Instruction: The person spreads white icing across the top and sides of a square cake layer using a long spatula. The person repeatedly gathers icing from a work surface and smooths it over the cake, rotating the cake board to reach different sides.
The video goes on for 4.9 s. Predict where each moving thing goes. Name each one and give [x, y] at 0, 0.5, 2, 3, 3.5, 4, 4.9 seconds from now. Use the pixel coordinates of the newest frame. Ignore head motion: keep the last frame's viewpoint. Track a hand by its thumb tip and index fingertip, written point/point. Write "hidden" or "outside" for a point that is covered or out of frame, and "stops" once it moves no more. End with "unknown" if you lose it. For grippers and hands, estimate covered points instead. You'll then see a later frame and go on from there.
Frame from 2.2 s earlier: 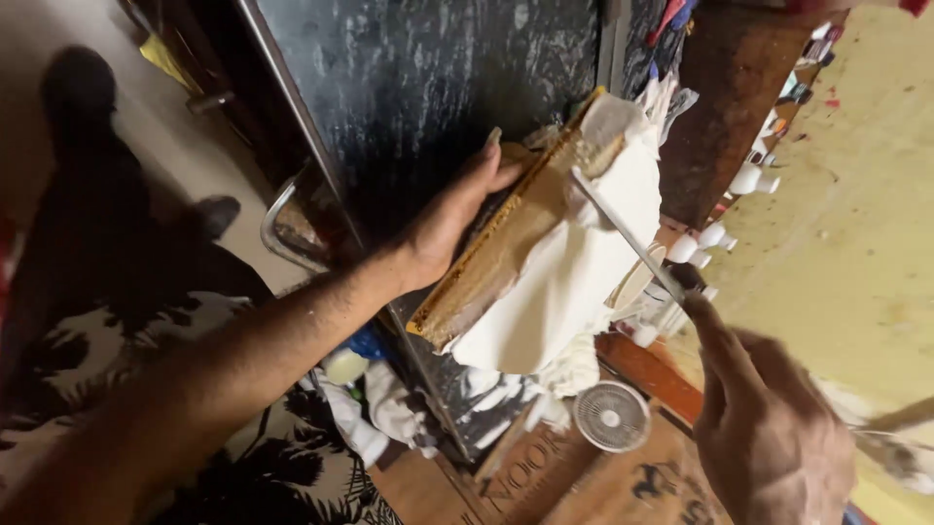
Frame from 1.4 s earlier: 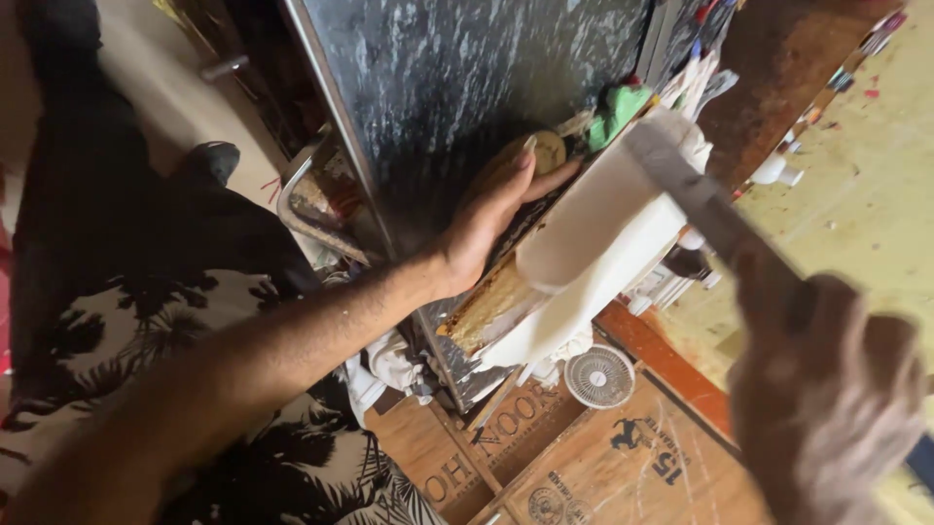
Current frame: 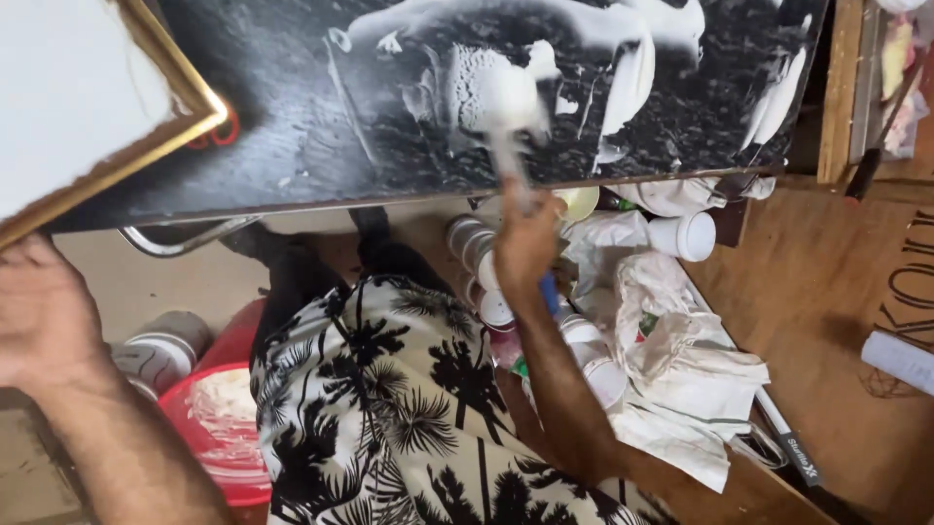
square white-iced cake on gold board: [30, 107] [96, 130] outside outside outside outside outside
long metal spatula with blue handle: [520, 197] [514, 199] outside [103, 210] [522, 197] [589, 128] [471, 163]
right hand: [506, 204]/[521, 178] [528, 232]/[523, 202] outside [52, 233]/outside [531, 256]/[530, 215] [585, 170]/[588, 162] [455, 211]/[461, 191]

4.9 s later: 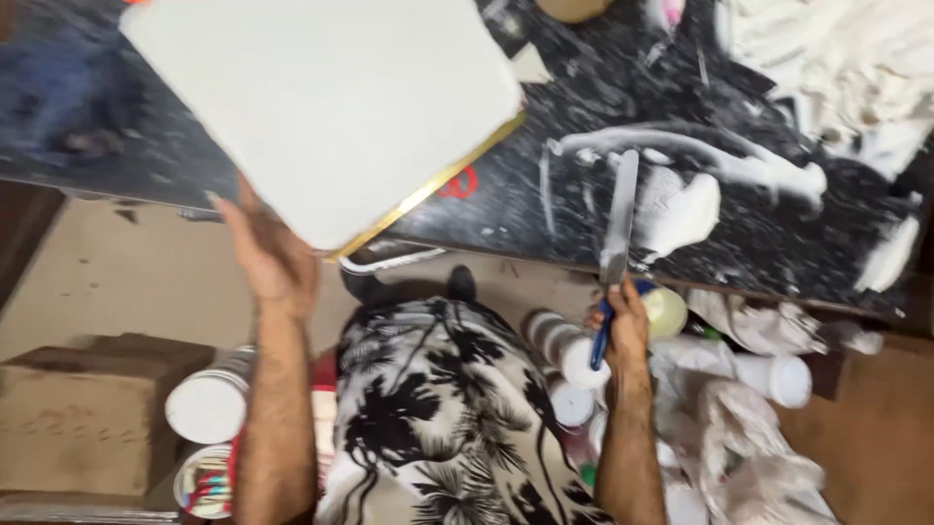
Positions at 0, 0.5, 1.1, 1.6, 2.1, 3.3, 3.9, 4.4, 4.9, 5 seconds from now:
square white-iced cake on gold board: [324, 95] [352, 111] [382, 128] [420, 54] [408, 26] [404, 18] [405, 30] [342, 91] stops
long metal spatula with blue handle: [614, 260] [730, 278] [705, 303] outside [170, 76] [295, 218] [762, 257] [684, 316] [622, 250] [598, 260]
right hand: [593, 295]/[600, 280] [732, 324]/[735, 296] [722, 344]/[711, 307] outside [131, 45]/[160, 58] [271, 153]/[250, 132] [778, 314]/[767, 248] [685, 361]/[699, 330] [626, 298]/[645, 273] [607, 301]/[621, 276]

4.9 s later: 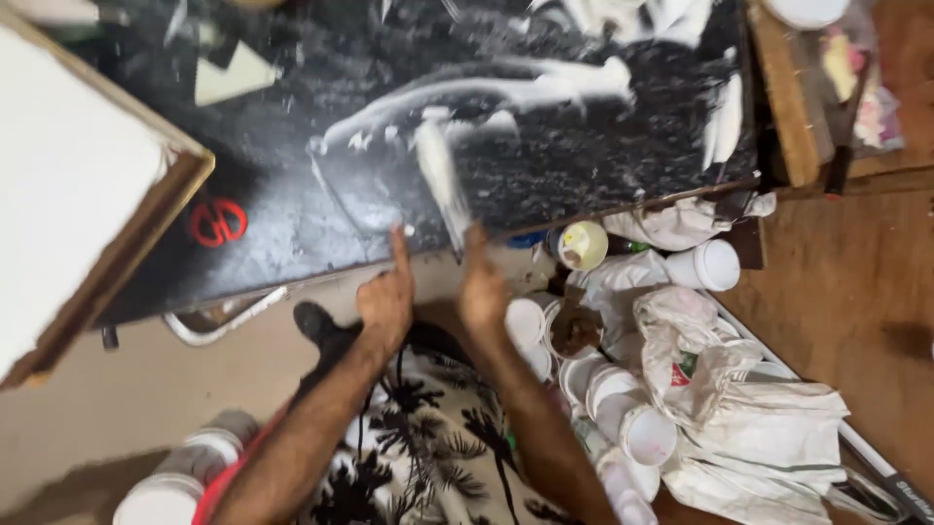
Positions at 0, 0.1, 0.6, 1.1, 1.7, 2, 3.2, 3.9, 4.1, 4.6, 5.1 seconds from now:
square white-iced cake on gold board: [66, 190] [66, 190] [66, 190] [66, 190] [66, 190] [66, 190] outside outside outside outside [24, 111]
long metal spatula with blue handle: [454, 219] [434, 237] [581, 143] [428, 277] [463, 242] [554, 197] outside outside outside outside [448, 65]
left hand: [396, 288]/[386, 229] [384, 298]/[367, 239] [248, 373]/[192, 330] [211, 347]/[179, 305] [264, 283]/[256, 245] [223, 315]/[202, 293] outside outside outside outside outside
right hand: [476, 263]/[483, 233] [456, 274]/[463, 244] [582, 169]/[596, 148] [434, 291]/[438, 264] [459, 276]/[468, 251] [562, 248]/[555, 219] outside outside outside outside [458, 181]/[406, 124]

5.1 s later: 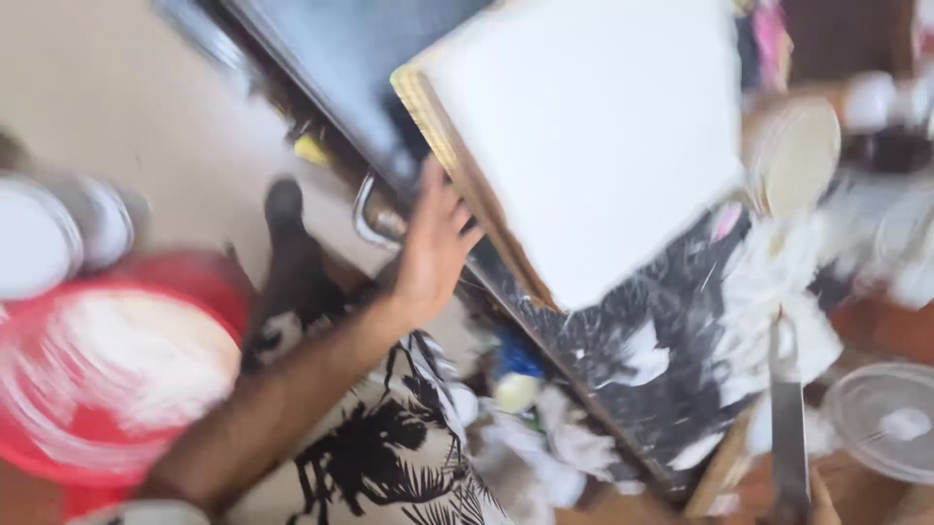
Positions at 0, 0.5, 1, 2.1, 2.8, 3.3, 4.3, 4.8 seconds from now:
square white-iced cake on gold board: [584, 131] [580, 171] hidden [529, 101] [538, 145] [553, 147] [560, 178] [510, 170]
long metal spatula with blue handle: [788, 437] [617, 411] [667, 379] [614, 402] [612, 408] [601, 415] [558, 380] [616, 444]
left hand: [425, 175]/[444, 145] [540, 282]/[515, 197] unknown
right hand: [706, 447]/[721, 403] [597, 452]/[603, 442] [672, 386]/[677, 376] [580, 422]/[603, 406] [577, 431]/[596, 408] [583, 431]/[604, 426] [538, 394]/[548, 383] [601, 476]/[614, 459]

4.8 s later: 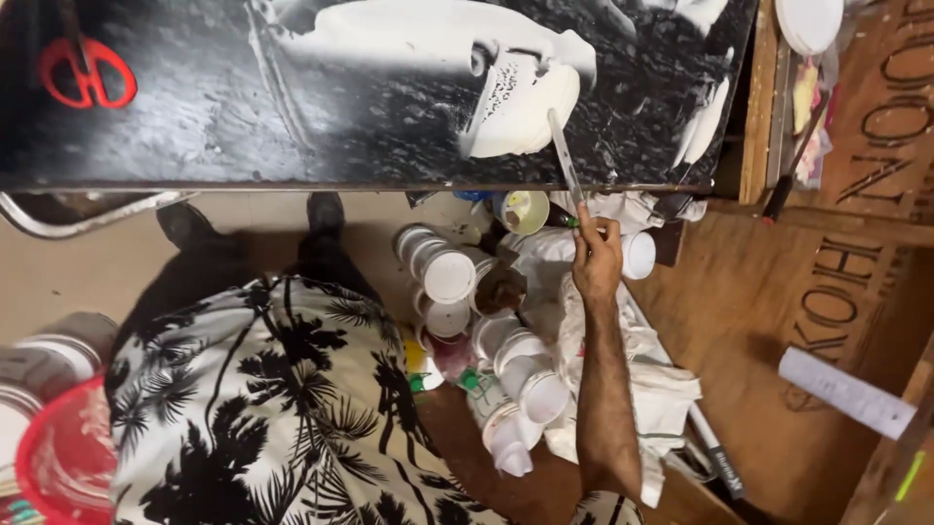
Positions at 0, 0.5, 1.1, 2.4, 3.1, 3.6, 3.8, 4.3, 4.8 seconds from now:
long metal spatula with blue handle: [574, 187] [471, 235] hidden hidden outside [578, 176] [549, 180] [579, 161] [447, 226]
right hand: [579, 234]/[581, 206] [476, 265]/[485, 224] unknown

